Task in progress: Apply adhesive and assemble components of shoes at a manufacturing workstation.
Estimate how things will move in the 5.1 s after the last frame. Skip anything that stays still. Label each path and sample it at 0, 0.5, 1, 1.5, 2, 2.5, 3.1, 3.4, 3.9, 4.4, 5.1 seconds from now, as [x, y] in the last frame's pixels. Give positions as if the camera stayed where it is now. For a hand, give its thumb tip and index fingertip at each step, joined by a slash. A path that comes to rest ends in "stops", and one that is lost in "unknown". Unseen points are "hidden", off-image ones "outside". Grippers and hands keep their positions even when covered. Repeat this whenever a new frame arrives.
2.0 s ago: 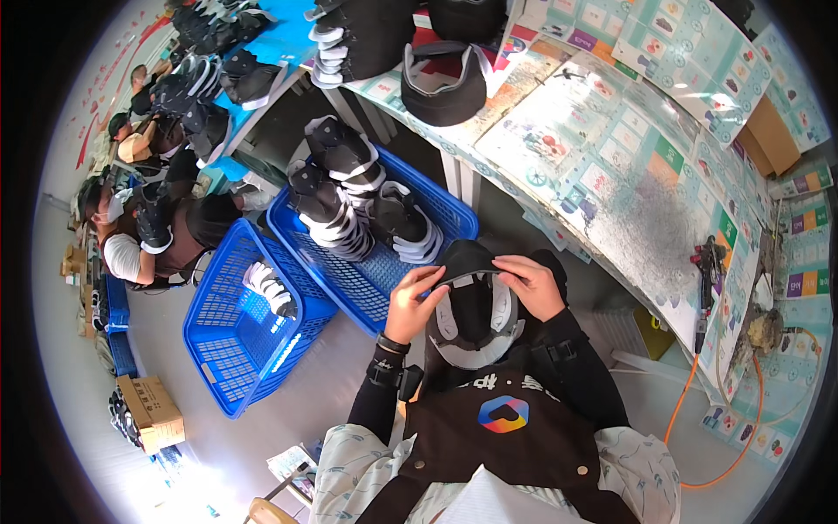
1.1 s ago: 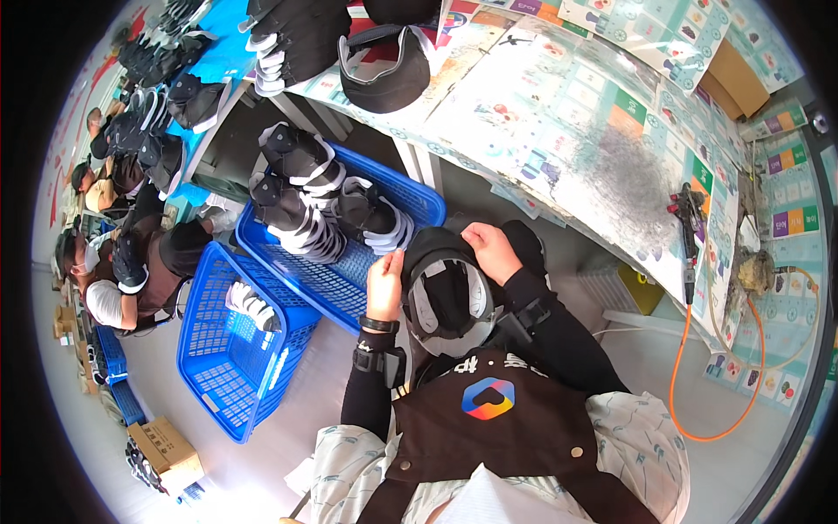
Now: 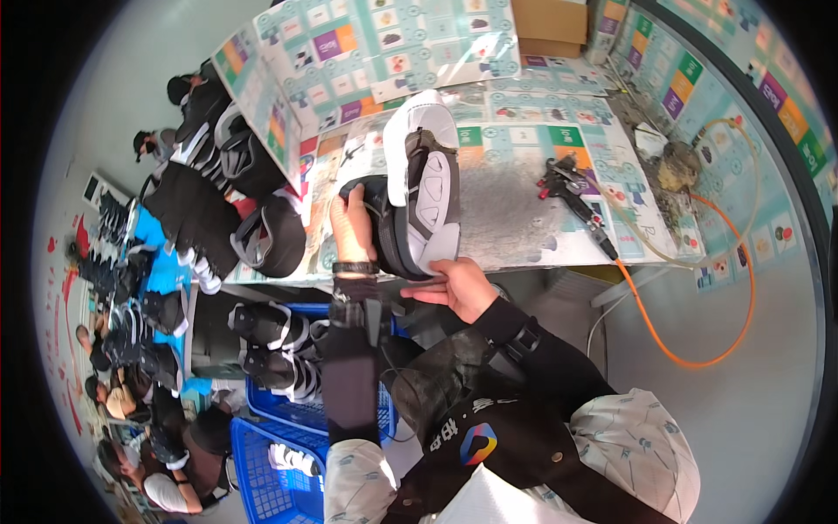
black and grey shoe upper: [409, 196] [422, 194] [424, 193] [426, 194] [426, 193] [430, 195] [427, 195] [412, 143] [426, 174] [423, 180] [433, 169]
black and red adhesive spray gun: [571, 194] [561, 182] [543, 178] [512, 219] [490, 229] [514, 211] [529, 226] [528, 211] [487, 223] [499, 218] [515, 217]
left hand: [359, 187]/[364, 185] [381, 164]/[377, 177] [384, 163]/[380, 176] [388, 163]/[381, 175] [389, 162]/[381, 173] [390, 163]/[378, 173] [384, 156]/[389, 157] [356, 128]/[369, 130] [386, 146]/[387, 140] [384, 154]/[384, 152] [399, 124]/[404, 120]
right hand: [433, 260]/[419, 263] [564, 202]/[573, 181] [544, 202]/[538, 186] [511, 231]/[513, 225] [499, 243]/[499, 237] [517, 227]/[518, 220] [525, 248]/[518, 231] [533, 235]/[527, 213] [497, 234]/[498, 225] [509, 237]/[508, 227] [520, 239]/[517, 228]

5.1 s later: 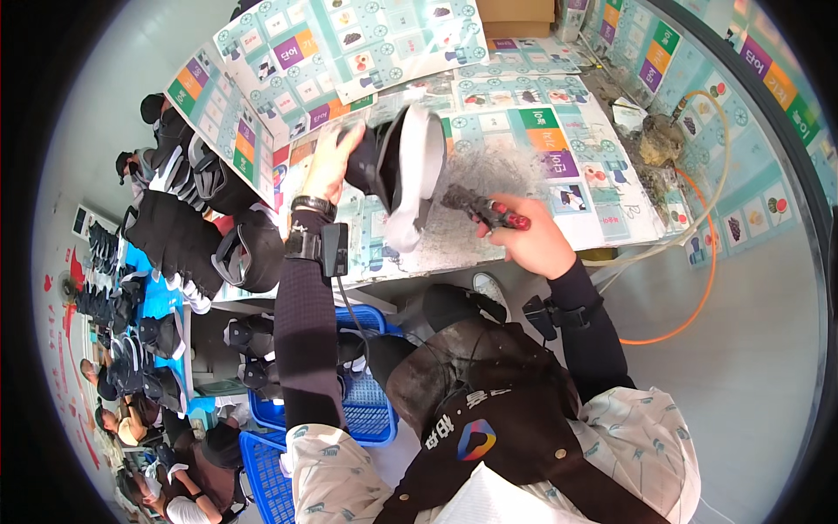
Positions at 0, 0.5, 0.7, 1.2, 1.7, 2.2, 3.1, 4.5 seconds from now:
black and grey shoe upper: [399, 168] [398, 186] [399, 186] [397, 190] [391, 200] [393, 201] [394, 205] [351, 177]
black and red adhesive spray gun: [484, 211] [456, 187] [461, 193] [470, 196] [465, 202] [464, 218] [467, 228] [563, 196]
left hand: [359, 126]/[365, 121] [364, 154]/[359, 153] [369, 156]/[365, 155] [363, 161]/[360, 153] [358, 175]/[354, 160] [357, 174]/[353, 158] [358, 178]/[353, 162] [310, 144]/[302, 130]
right hand: [492, 233]/[488, 221] [470, 199]/[471, 192] [475, 201]/[476, 195] [483, 205]/[481, 199] [470, 219]/[466, 207] [470, 242]/[464, 239] [475, 252]/[470, 242] [561, 221]/[552, 192]

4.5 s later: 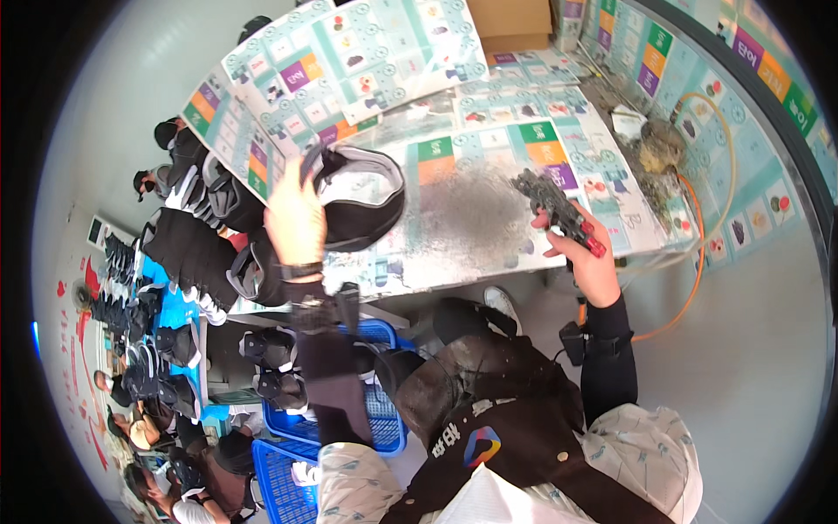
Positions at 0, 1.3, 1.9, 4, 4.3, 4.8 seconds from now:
black and grey shoe upper: [354, 199] [386, 179] [355, 147] [360, 232] [359, 232] [335, 240]
black and red adhesive spray gun: [557, 210] [460, 237] [464, 217] [461, 250] [460, 260] [527, 204]
left hand: [314, 169]/[307, 155] [425, 165]/[423, 158] [392, 162]/[405, 135] [390, 277]/[378, 260] [385, 276]/[376, 259] [296, 264]/[296, 257]
right hand: [555, 235]/[546, 207] [478, 247]/[472, 233] [479, 233]/[476, 218] [470, 274]/[461, 262] [471, 285]/[460, 271] [532, 227]/[539, 208]

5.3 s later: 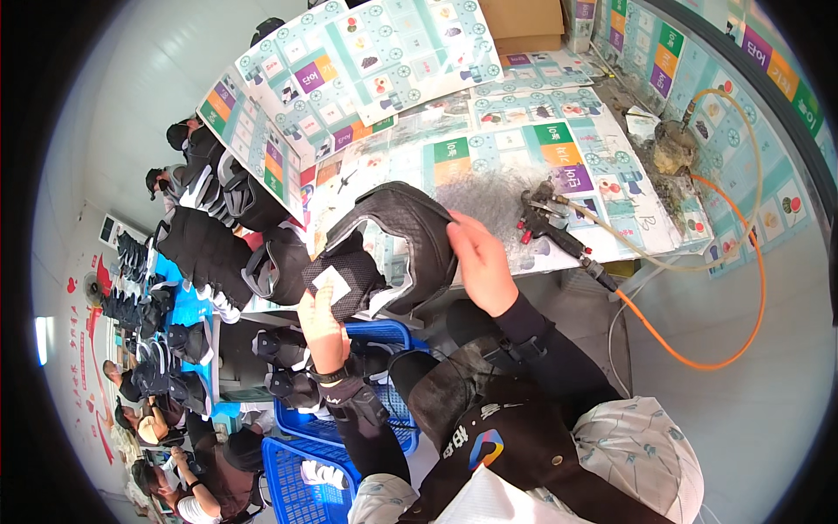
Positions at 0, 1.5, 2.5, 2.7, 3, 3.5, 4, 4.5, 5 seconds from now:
black and grey shoe upper: [389, 252] [410, 209] [390, 201] [390, 198] [399, 199] [387, 192] [401, 210] [402, 203] [423, 205]
black and red adhesive spray gun: [550, 225] [524, 225] [522, 255] [527, 261] [505, 274] [530, 251] [496, 294] [535, 258] [523, 257]
left hand: [340, 297]/[328, 276] [372, 192]/[375, 196] [354, 183]/[357, 181] [356, 175]/[356, 172] [368, 176]/[360, 170] [352, 168]/[352, 152] [370, 185]/[377, 162] [365, 179]/[373, 163] [398, 177]/[405, 165]
right hand: [443, 236]/[447, 217] [522, 240]/[517, 226] [522, 273]/[516, 261] [522, 285]/[517, 272] [508, 293]/[508, 283] [522, 276]/[522, 256] [505, 311]/[505, 294] [530, 283]/[525, 264] [528, 275]/[528, 266]

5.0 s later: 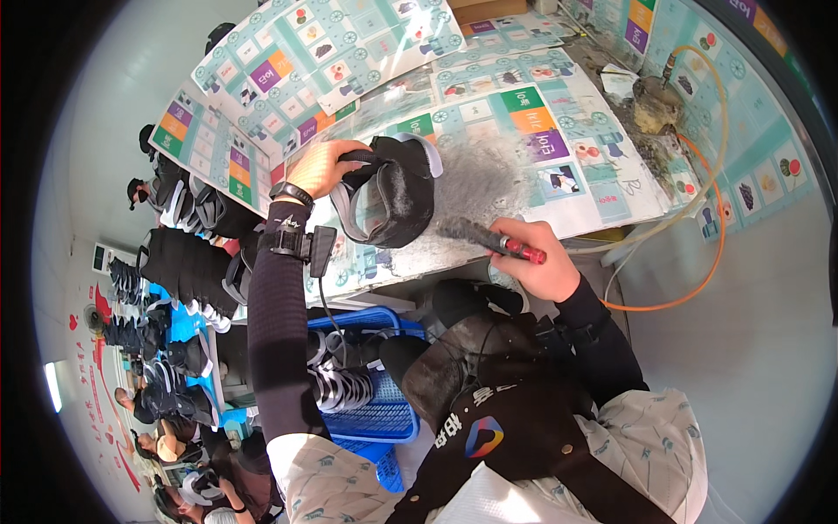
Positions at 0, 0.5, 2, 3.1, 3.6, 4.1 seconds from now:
black and grey shoe upper: [237, 272] [237, 272] [237, 272] [237, 272] [252, 278] [351, 379]
black and red adhesive spray gun: [491, 240] [507, 241] [475, 272] [536, 169] stops
left hand: [358, 166]/[365, 152] [356, 165]/[364, 151] [341, 166]/[346, 149] unknown
right hand: [501, 257]/[500, 246] [512, 257]/[510, 242] [485, 288]/[478, 267] [505, 232]/[490, 216] [488, 263]/[472, 249] [368, 335]/[332, 322]

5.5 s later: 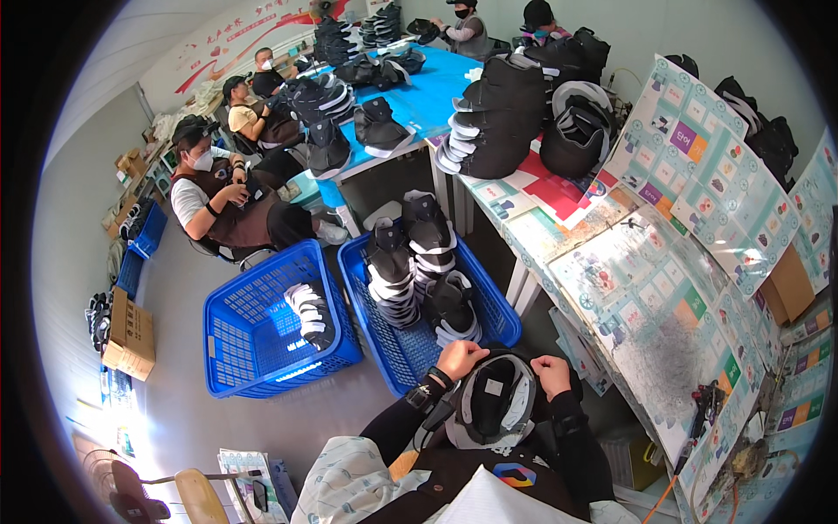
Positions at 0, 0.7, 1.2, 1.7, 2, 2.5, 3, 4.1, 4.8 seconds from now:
black and grey shoe upper: [492, 401] [513, 346] [645, 301] [642, 306] [648, 302] [654, 311] [653, 313] [657, 316] [666, 299]
black and red adhesive spray gun: [703, 413] [703, 413] [703, 413] [710, 398] [700, 390] [703, 396] [694, 383] [692, 397] [693, 375]
left hand: [487, 352]/[478, 356] [492, 290]/[502, 278] [614, 272]/[620, 260] [655, 270]/[652, 265] [653, 267]/[650, 263] [659, 276]/[655, 270] [659, 276]/[656, 269] [661, 279]/[658, 272] [666, 261]/[666, 254]
right hand: [531, 362]/[530, 365] [595, 338]/[603, 315] [629, 359]/[625, 351] [688, 401]/[700, 400] [694, 395]/[701, 396] [691, 404]/[691, 394] [680, 390]/[679, 387] [680, 404]/[681, 399] [683, 384]/[686, 380]

